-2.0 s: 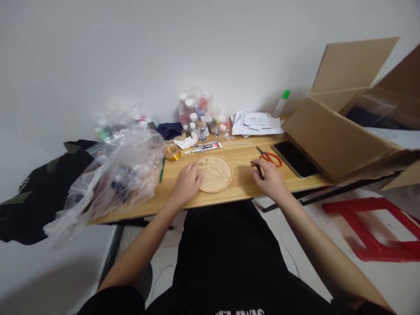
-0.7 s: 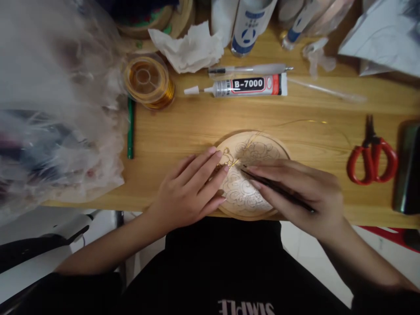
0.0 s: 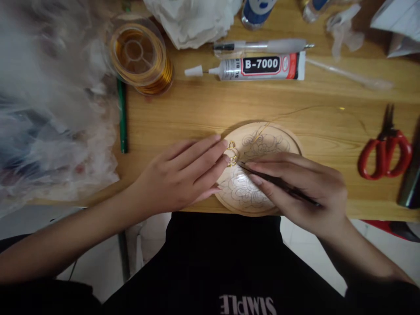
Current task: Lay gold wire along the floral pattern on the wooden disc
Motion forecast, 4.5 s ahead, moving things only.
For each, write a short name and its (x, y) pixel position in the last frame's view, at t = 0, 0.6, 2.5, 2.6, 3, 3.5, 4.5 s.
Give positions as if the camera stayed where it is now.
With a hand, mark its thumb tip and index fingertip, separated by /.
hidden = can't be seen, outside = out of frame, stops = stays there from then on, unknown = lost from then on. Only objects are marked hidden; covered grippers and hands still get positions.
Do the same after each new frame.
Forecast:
round wooden disc with floral pattern: (259, 169) (257, 167) (254, 166) (253, 165) (250, 170) (257, 166) (261, 167)
black tweezers: (280, 184) (274, 182) hidden hidden hidden (318, 144) (265, 193)
strand of gold wire: (295, 111) (289, 113) hidden hidden hidden (254, 132) (285, 115)

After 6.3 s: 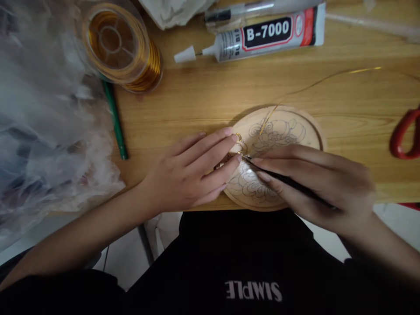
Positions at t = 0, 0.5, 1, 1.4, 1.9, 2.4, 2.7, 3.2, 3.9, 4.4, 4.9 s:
round wooden disc with floral pattern: (273, 158) (272, 158) (273, 158) (272, 163) (271, 172) (269, 172) (274, 171) (293, 172) (291, 163) (291, 162) (291, 159)
black tweezers: (289, 182) (288, 184) (290, 185) (279, 197) (261, 201) (300, 216) (313, 213) (313, 223) (300, 219) (300, 212) (306, 208)
strand of gold wire: (305, 88) (304, 96) (304, 99) (299, 131) (299, 167) (309, 168) (321, 159) (348, 142) (317, 135) stops
left hand: (223, 176)/(236, 161) (223, 175)/(237, 160) (224, 176)/(236, 161) (222, 178)/(238, 163) (222, 180)/(234, 163) (225, 184)/(240, 156) (232, 196)/(245, 159) (259, 206)/(262, 186) (260, 206)/(259, 180) stops
right hand: (266, 178)/(252, 166) (260, 178)/(251, 167) (261, 177)/(252, 169) (253, 180)/(245, 177) (248, 181)/(241, 181) (277, 194)/(279, 186) (290, 194)/(294, 188) (289, 205)/(293, 200) (275, 203)/(278, 193) (277, 200)/(274, 192) (280, 200)/(274, 190)

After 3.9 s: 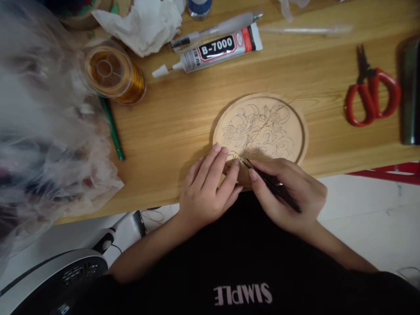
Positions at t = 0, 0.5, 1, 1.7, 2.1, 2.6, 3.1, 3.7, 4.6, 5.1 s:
black tweezers: (270, 184) (271, 179) (274, 174) (276, 172) (274, 179) (278, 179) (268, 183) (269, 180) (274, 180) (269, 180)
strand of gold wire: (272, 114) (268, 113) (270, 114) (277, 111) (280, 127) (284, 125) (274, 122) (242, 116) (232, 113) (220, 109)
left hand: (242, 184)/(238, 162) (243, 183)/(236, 162) (244, 183)/(237, 163) (249, 187)/(236, 162) (250, 188)/(237, 163) (246, 187)/(237, 161) (247, 188)/(238, 160) (247, 186)/(237, 161) (247, 186)/(237, 160) (243, 184)/(237, 160)
right hand: (252, 177)/(248, 165) (254, 175)/(246, 166) (256, 174)/(248, 165) (252, 170)/(246, 165) (253, 172)/(245, 168) (256, 170)/(254, 164) (250, 173)/(246, 164) (251, 175)/(247, 169) (250, 167)/(248, 166) (247, 168)/(244, 167)

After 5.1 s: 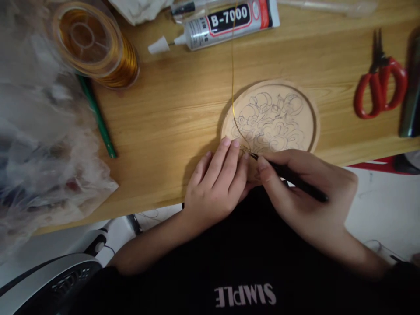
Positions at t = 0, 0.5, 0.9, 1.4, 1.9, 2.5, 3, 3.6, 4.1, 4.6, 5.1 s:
black tweezers: (289, 177) (290, 176) (289, 175) (288, 177) (280, 180) (275, 186) (299, 169) (299, 170) (297, 170) (294, 172) (293, 173)
strand of gold wire: (233, 96) (235, 91) (235, 93) (235, 93) (208, 109) (191, 119) (195, 132) (197, 142) (202, 140) (201, 138) (207, 109)
right hand: (262, 164)/(259, 163) (262, 165)/(260, 162) (260, 164)/(260, 161) (259, 165)/(258, 161) (261, 170)/(254, 167) (256, 171)/(258, 177) (268, 165)/(265, 156) (270, 164)/(268, 161) (268, 166)/(265, 160) (266, 167)/(263, 159) (265, 165)/(261, 159)

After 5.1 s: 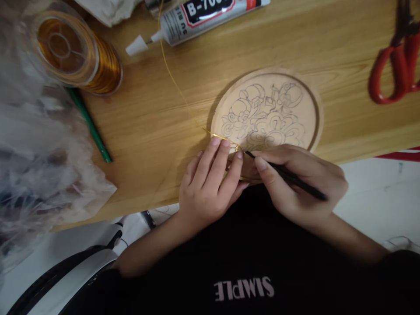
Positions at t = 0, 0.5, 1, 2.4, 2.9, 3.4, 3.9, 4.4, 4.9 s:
round wooden disc with floral pattern: (266, 124) (267, 128) (269, 134) (269, 129) (271, 131) (273, 132) (263, 156) stops
black tweezers: (285, 174) (298, 173) (365, 162) (318, 166) (332, 171) (333, 179) (299, 153) (298, 147) (295, 147)
strand of gold wire: (190, 109) (186, 108) (179, 99) (181, 101) (187, 81) (236, 68) (266, 73) (276, 63) (286, 69)
left hand: (251, 182)/(240, 154) (252, 185)/(241, 155) (250, 182)/(242, 155) (259, 186)/(242, 154) (249, 185)/(238, 151) (237, 163)/(242, 134) (221, 176)/(242, 146) (223, 174)/(242, 148) (224, 171)/(242, 149)
right hand: (257, 165)/(249, 159) (264, 164)/(260, 157) (330, 152)/(349, 134) (287, 155)/(305, 138) (293, 162)/(302, 150) (290, 172)/(290, 165) (271, 158)/(256, 153) (270, 157)/(254, 156) (263, 155)/(253, 154)

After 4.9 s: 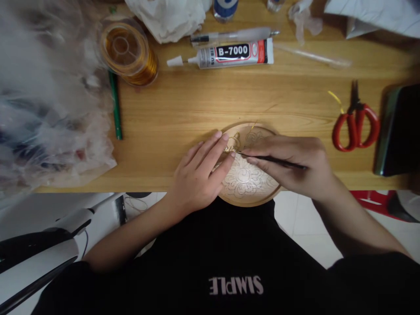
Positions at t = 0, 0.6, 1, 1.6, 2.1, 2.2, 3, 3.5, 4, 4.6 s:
black tweezers: (271, 160) (270, 165) (272, 164) (274, 162) (275, 156) (276, 156) (295, 174) (289, 172) (286, 173) (284, 173)
strand of gold wire: (272, 107) (278, 117) (281, 116) (284, 112) (287, 111) (289, 110) (283, 113) (283, 110) (280, 114) (277, 115)
left hand: (215, 171)/(234, 156) (213, 171)/(234, 155) (211, 171)/(232, 149) (213, 170)/(233, 152) (213, 170)/(234, 152) (212, 171)/(235, 153) (238, 183)/(238, 147) (237, 183)/(240, 143) (230, 174)/(235, 152) (231, 175)/(232, 155)
right hand: (248, 162)/(241, 159) (249, 166)/(240, 159) (253, 167)/(243, 158) (252, 164)/(245, 156) (252, 160)/(246, 156) (251, 158)/(246, 155) (268, 168)/(266, 162) (264, 168)/(263, 162) stops

